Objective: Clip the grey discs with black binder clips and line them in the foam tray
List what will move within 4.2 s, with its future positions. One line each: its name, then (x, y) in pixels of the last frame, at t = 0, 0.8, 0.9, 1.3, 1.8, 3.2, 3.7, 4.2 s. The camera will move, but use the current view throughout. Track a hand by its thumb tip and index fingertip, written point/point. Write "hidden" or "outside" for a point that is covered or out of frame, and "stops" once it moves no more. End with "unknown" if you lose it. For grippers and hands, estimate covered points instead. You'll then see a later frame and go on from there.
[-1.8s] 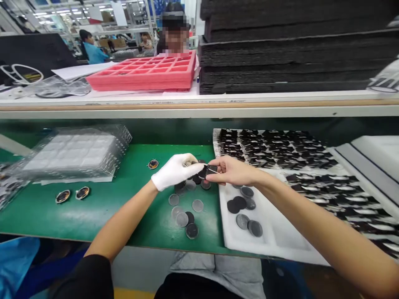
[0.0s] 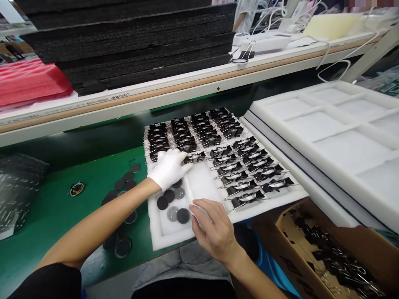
round metal watch case: (77, 189) (77, 189) (77, 189) (77, 189) (77, 189) (108, 188) hidden hidden
small pile of grey discs: (173, 202) (173, 202) (173, 203) (176, 203) (182, 211) (173, 210) stops
left hand: (191, 163)/(186, 158) (113, 171)/(113, 162) (96, 177)/(98, 170) (132, 264)/(130, 221) (77, 204)/(62, 189) (107, 193)/(105, 183) unknown
right hand: (197, 215)/(188, 207) (169, 216)/(167, 189) (163, 205)/(164, 182) (167, 217)/(167, 200) (179, 223)/(172, 213) (106, 191)/(103, 195) (128, 290)/(118, 278) outside/(342, 289)

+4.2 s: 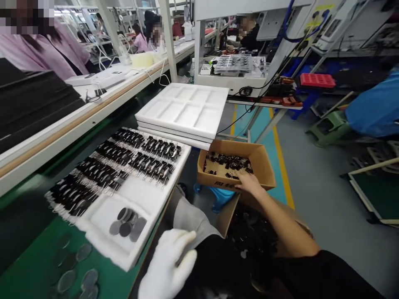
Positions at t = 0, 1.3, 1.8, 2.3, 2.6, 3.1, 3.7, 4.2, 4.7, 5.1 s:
handful of black binder clips: hidden (227, 169) (228, 173) (227, 165) (241, 165) (91, 231) (74, 272) (67, 275) stops
left hand: (187, 255)/(195, 235) (218, 158)/(213, 160) (226, 160)/(220, 162) (227, 156)/(230, 160) (240, 155)/(243, 158) (75, 237)/(89, 224) (54, 280)/(64, 262) (48, 282)/(52, 260) unknown
right hand: (236, 185)/(234, 176) (230, 164)/(235, 165) unknown

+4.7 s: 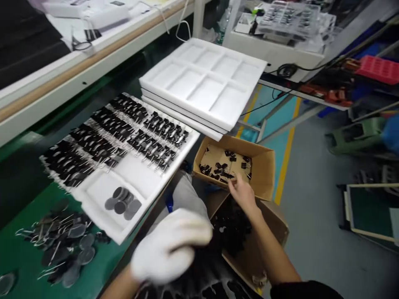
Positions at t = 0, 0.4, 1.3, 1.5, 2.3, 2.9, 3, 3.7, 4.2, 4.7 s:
handful of black binder clips: (217, 171) (218, 172) (218, 173) (219, 169) (228, 163) (233, 171) (211, 174) (56, 241) (54, 238) (54, 238)
right hand: (227, 180)/(227, 175) (220, 184)/(219, 163) (218, 176)/(218, 170) (221, 173)/(221, 168) (224, 161)/(226, 160) (227, 173)/(232, 157) (203, 178)/(205, 158) (69, 238)/(43, 228) (75, 245)/(45, 241) (230, 191)/(229, 182)

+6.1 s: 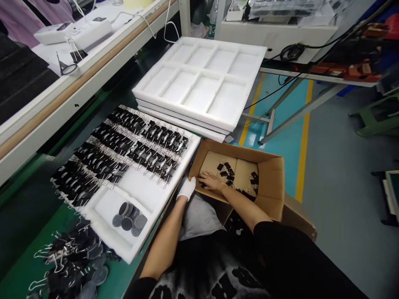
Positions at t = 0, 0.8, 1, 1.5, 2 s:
handful of black binder clips: (224, 172) (223, 166) (225, 164) (236, 164) (184, 237)
left hand: (194, 177)/(195, 178) (196, 169)/(194, 168) (196, 165)/(193, 164) (196, 169)/(190, 167) (198, 212)/(198, 192)
right hand: (200, 187)/(197, 181) (221, 171)/(221, 165) (220, 168)/(222, 164) (233, 159)/(235, 158) (209, 212)/(209, 201)

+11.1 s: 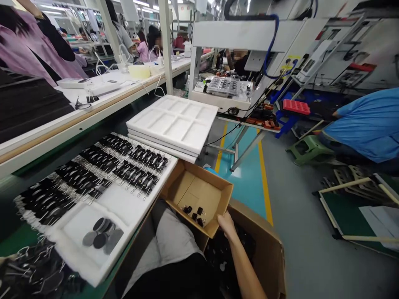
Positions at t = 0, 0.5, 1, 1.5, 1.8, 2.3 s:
handful of black binder clips: (195, 214) (204, 214) (211, 225) (212, 220) (206, 216) (199, 200)
open brown cardboard box: (197, 196) (205, 198) (209, 207) (204, 204) (204, 204) (207, 204)
right hand: (215, 209)/(216, 209) (229, 222)/(231, 214) (236, 234)/(238, 223) (233, 229)/(236, 219) (231, 230)/(234, 221) (234, 232)/(237, 223)

